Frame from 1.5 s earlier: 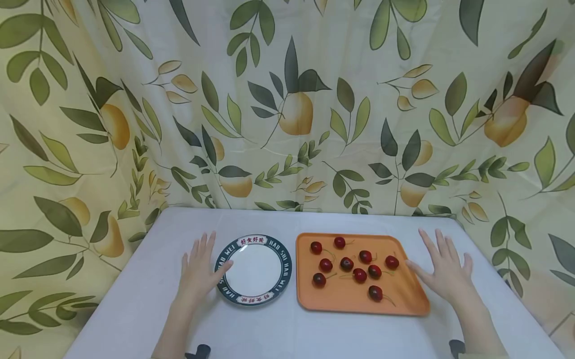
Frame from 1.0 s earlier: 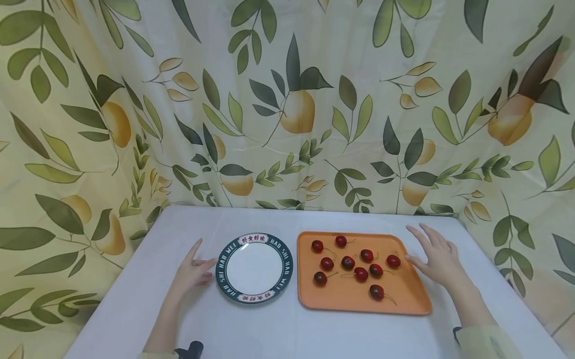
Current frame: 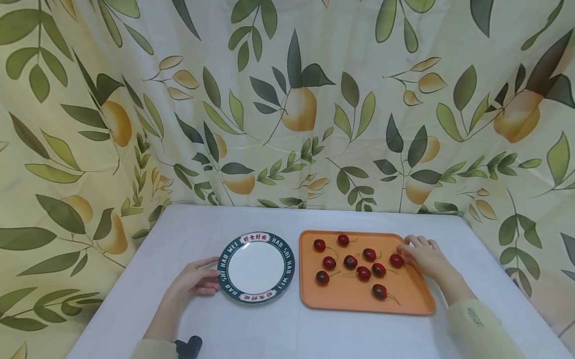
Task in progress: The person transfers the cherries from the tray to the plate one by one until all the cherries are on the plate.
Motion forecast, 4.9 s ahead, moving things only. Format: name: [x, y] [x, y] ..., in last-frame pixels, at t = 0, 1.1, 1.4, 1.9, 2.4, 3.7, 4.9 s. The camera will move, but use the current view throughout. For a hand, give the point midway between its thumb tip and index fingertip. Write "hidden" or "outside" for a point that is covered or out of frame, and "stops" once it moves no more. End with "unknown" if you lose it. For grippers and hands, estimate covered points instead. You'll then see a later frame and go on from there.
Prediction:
red cherry: [396, 260] [384, 246] [362, 238] [314, 234] [277, 230] [249, 251] [250, 253]
right hand: [409, 255] [400, 246] [378, 238] [331, 233] [294, 231] [266, 249] [294, 235]

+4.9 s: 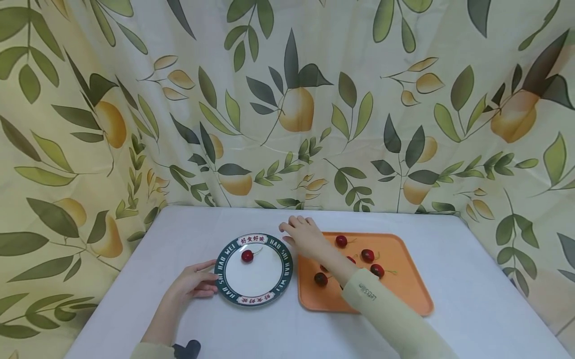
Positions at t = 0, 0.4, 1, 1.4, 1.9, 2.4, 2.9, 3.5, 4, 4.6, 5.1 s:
red cherry: [377, 270] [377, 270] [377, 270] [377, 270] [377, 270] [377, 270] [377, 270] [378, 269] [369, 248] [319, 235] [268, 244]
right hand: [292, 236] [315, 237] [359, 249] [381, 254] [394, 262] [395, 270] [396, 272] [397, 272] [391, 256] [343, 242] [290, 248]

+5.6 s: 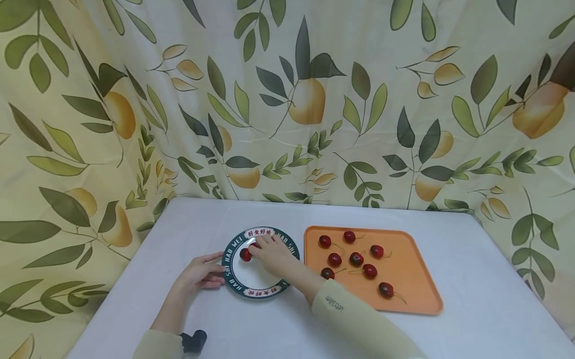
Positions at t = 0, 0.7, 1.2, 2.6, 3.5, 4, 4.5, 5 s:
right hand: [265, 253] [261, 254] [263, 253] [336, 267] [389, 284] [409, 296] stops

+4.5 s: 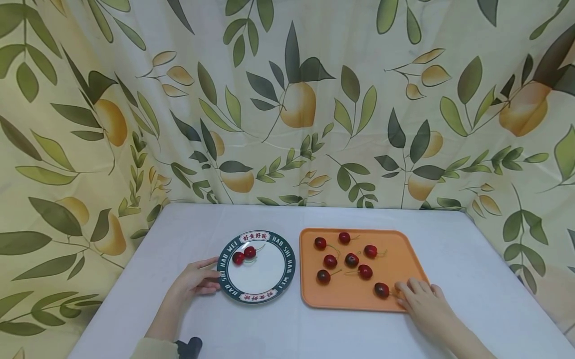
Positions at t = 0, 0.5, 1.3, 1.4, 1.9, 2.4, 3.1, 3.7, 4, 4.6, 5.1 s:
red cherry: [381, 290] [381, 290] [370, 275] [365, 272] [326, 256] [290, 250] [265, 249] [261, 249] stops
right hand: [405, 297] [405, 298] [395, 282] [389, 277] [352, 263] [315, 253] [287, 247] [281, 246] [280, 246] [280, 243] [294, 240]

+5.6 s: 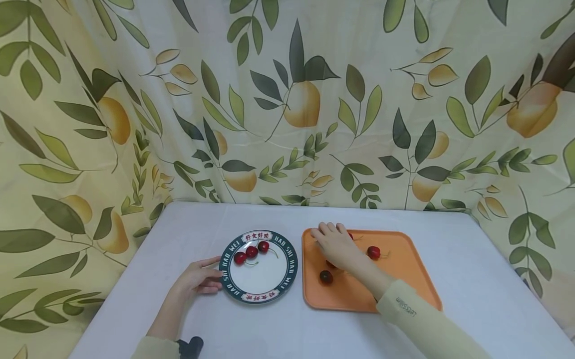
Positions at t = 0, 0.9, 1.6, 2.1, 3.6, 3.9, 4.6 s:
red cherry: [373, 252] [373, 252] [373, 252] [373, 252] [360, 242] [339, 236] [290, 242]
right hand: [323, 241] [370, 249] [392, 252] [395, 257] [380, 247] [360, 244] [310, 246]

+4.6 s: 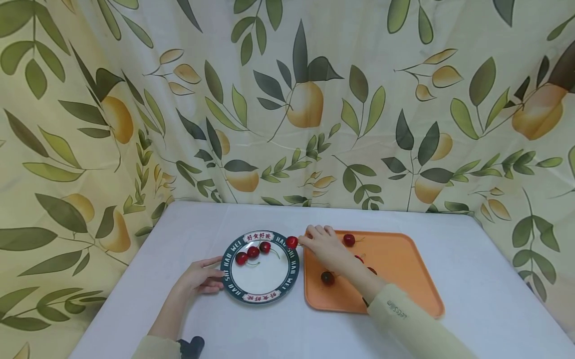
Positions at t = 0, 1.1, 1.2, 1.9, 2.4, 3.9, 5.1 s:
red cherry: [292, 242] [262, 258] stops
right hand: [312, 247] [281, 261] [281, 260] [283, 259] [295, 249] [368, 249] [375, 256]

